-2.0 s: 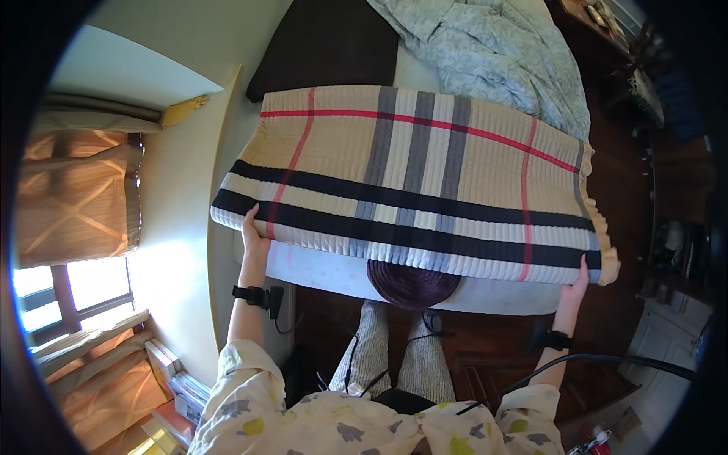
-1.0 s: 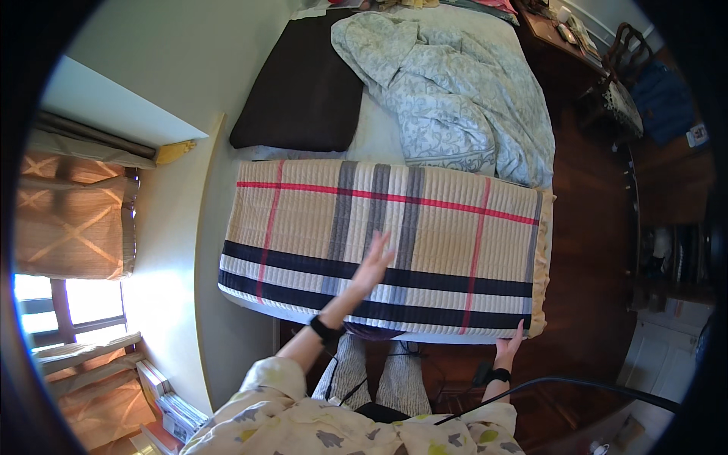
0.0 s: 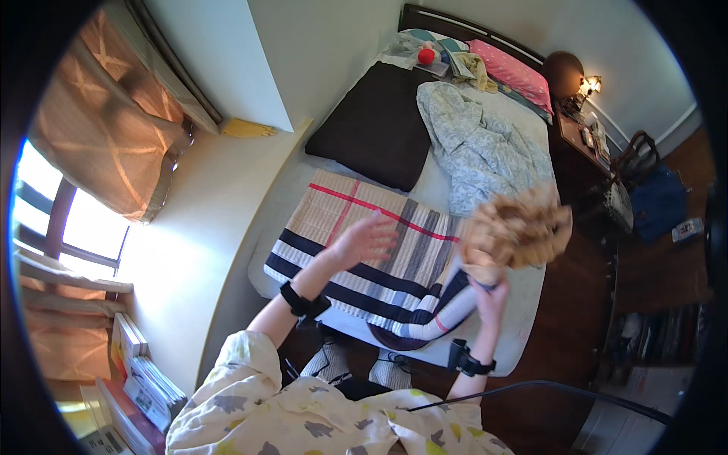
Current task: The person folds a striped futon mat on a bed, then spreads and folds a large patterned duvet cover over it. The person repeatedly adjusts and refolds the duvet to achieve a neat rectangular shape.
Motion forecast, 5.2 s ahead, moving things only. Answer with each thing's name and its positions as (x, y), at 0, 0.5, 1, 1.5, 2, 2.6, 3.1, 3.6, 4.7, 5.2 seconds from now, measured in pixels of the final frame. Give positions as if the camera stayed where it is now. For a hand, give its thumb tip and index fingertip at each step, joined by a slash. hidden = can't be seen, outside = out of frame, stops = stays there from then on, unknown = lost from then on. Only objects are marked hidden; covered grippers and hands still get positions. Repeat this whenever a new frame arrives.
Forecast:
beige plaid quilted mat: (415, 259) (348, 242) (354, 246) (355, 249) (354, 249) (353, 251) (331, 193) (329, 238) (328, 238) (346, 175)
left hand: (377, 214)/(395, 221) (287, 229)/(296, 234) (300, 234)/(296, 219) (306, 220)/(303, 221) (296, 226)/(294, 232) (279, 269)/(283, 271) (233, 176)/(241, 172) (268, 254)/(270, 253) (263, 254)/(255, 245) (267, 150)/(272, 150)
right hand: (472, 277)/(483, 265) (287, 282)/(279, 261) (285, 291)/(278, 266) (316, 316)/(334, 288) (397, 306)/(419, 313) (393, 304)/(398, 296) (409, 233)/(405, 230) (387, 285)/(381, 286) (385, 273)/(380, 272) (439, 208)/(435, 203)

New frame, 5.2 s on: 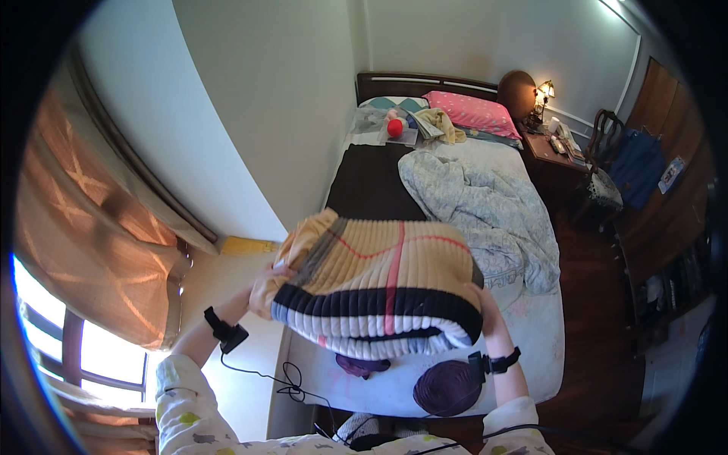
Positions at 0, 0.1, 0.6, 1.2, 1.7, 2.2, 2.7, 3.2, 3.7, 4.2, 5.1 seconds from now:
beige plaid quilted mat: (373, 281) (370, 242) (374, 203) stops
left hand: (289, 272)/(291, 269) (284, 233)/(288, 232) (325, 237)/(322, 226) (342, 228)/(331, 213) (326, 200)/(314, 202) (305, 205)/(303, 207) (314, 202)/(310, 204) (332, 173)/(327, 178) (316, 171)/(314, 172) (359, 169)/(362, 160) (350, 230)/(339, 209)
right hand: (464, 286)/(457, 281) (465, 251)/(459, 245) (418, 238)/(433, 242) (377, 249)/(380, 234) (382, 240)/(386, 224) (373, 241)/(374, 225) (377, 243)/(386, 222) (379, 252)/(384, 231) (379, 254)/(383, 230) (388, 226)/(396, 211) (397, 188)/(399, 170)

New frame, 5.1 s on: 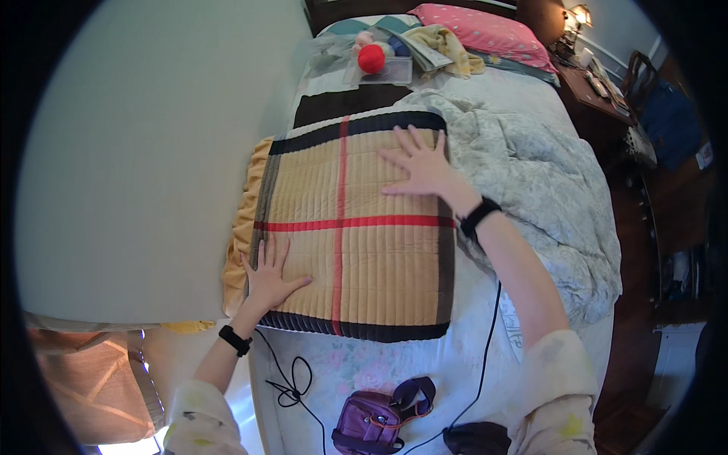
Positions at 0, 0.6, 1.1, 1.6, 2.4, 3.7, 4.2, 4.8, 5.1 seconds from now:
right hand: (389, 189)/(388, 146) (383, 189)/(401, 142) (394, 295)/(408, 250) (426, 355)/(440, 319) outside (631, 432)/(632, 429) (678, 327)/(678, 320) (675, 250)/(671, 241) (664, 213)/(659, 203)

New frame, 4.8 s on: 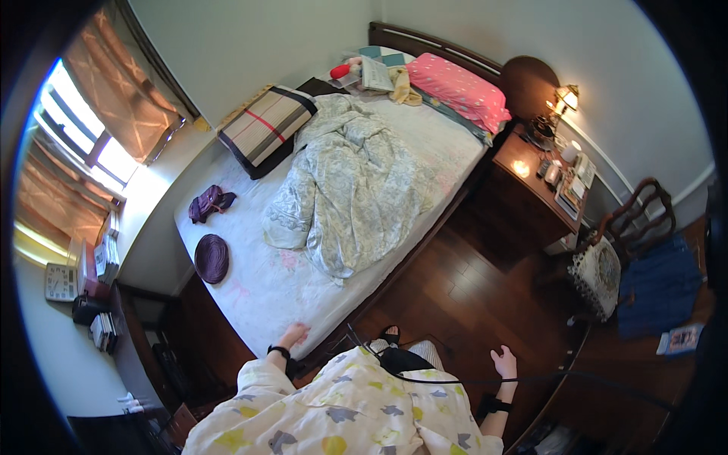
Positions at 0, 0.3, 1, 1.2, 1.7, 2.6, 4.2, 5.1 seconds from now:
pale gray floral duvet: (347, 188) (347, 188) (349, 183) (339, 171) (336, 180) (330, 195) (317, 190) (268, 228)
left hand: (309, 327)/(307, 332) (335, 271)/(322, 277) (316, 244)/(313, 247) (265, 221)/(262, 225) (299, 224)/(285, 233) (368, 232)/(353, 226) (218, 155)/(216, 147) (70, 249)/(76, 245)
right hand: (492, 352)/(503, 347) (504, 299)/(511, 290) (487, 257)/(489, 249) (479, 228)/(481, 218) (467, 240)/(469, 229) (339, 218)/(332, 213) (393, 235)/(377, 200) (391, 213)/(386, 197)

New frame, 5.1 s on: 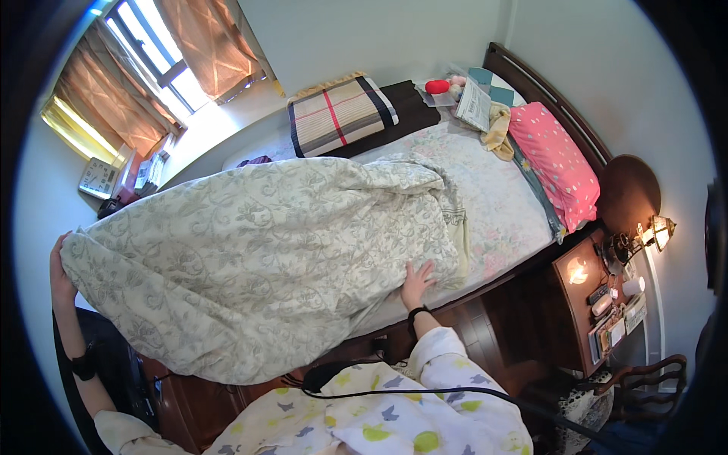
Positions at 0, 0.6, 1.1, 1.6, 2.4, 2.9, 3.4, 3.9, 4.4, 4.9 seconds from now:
pale gray floral duvet: (267, 256) (329, 180) (345, 204) (368, 260) (336, 102) (347, 172) (369, 236) (357, 207) (340, 214) (322, 211)
left hand: (72, 238)/(78, 235) (121, 230)/(128, 227) (156, 234)/(161, 232) (223, 269)/(232, 267) (88, 188)/(98, 181) (148, 253)/(156, 251) (237, 281)/(231, 279) (307, 234)/(299, 211) (284, 247)/(271, 236) (202, 269)/(202, 267)
right hand: (414, 277)/(417, 258) (586, 46)/(582, 34) (591, 88)/(581, 72) (570, 218)/(568, 213) outside (561, 32)/(553, 26) (531, 162)/(529, 160) (481, 137)/(473, 128) (516, 156)/(509, 149) (527, 174)/(524, 166)

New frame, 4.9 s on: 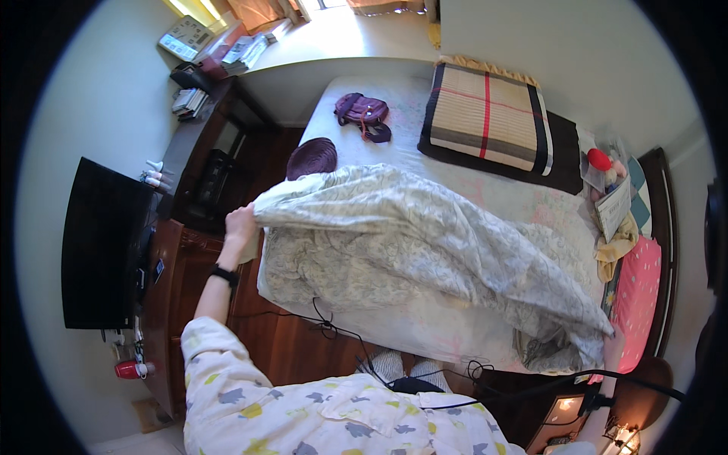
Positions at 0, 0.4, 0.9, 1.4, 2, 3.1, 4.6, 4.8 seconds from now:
pale gray floral duvet: (421, 250) (417, 299) (429, 156) (428, 186) (435, 165) (457, 209) (480, 237) (482, 234)
left hand: (251, 216)/(252, 213) (205, 265)/(209, 260) (195, 63)/(200, 60) (206, 124)/(205, 129) (269, 71)/(248, 69) (422, 279)/(426, 270) (499, 342)/(492, 315) (492, 310)/(483, 294)
right hand: (606, 336)/(610, 326) (623, 368)/(626, 363) (690, 204)/(693, 205) (672, 195)/(676, 197) (634, 138)/(627, 139) (465, 385)/(474, 387) (533, 350)/(531, 351) (519, 353)/(519, 354)

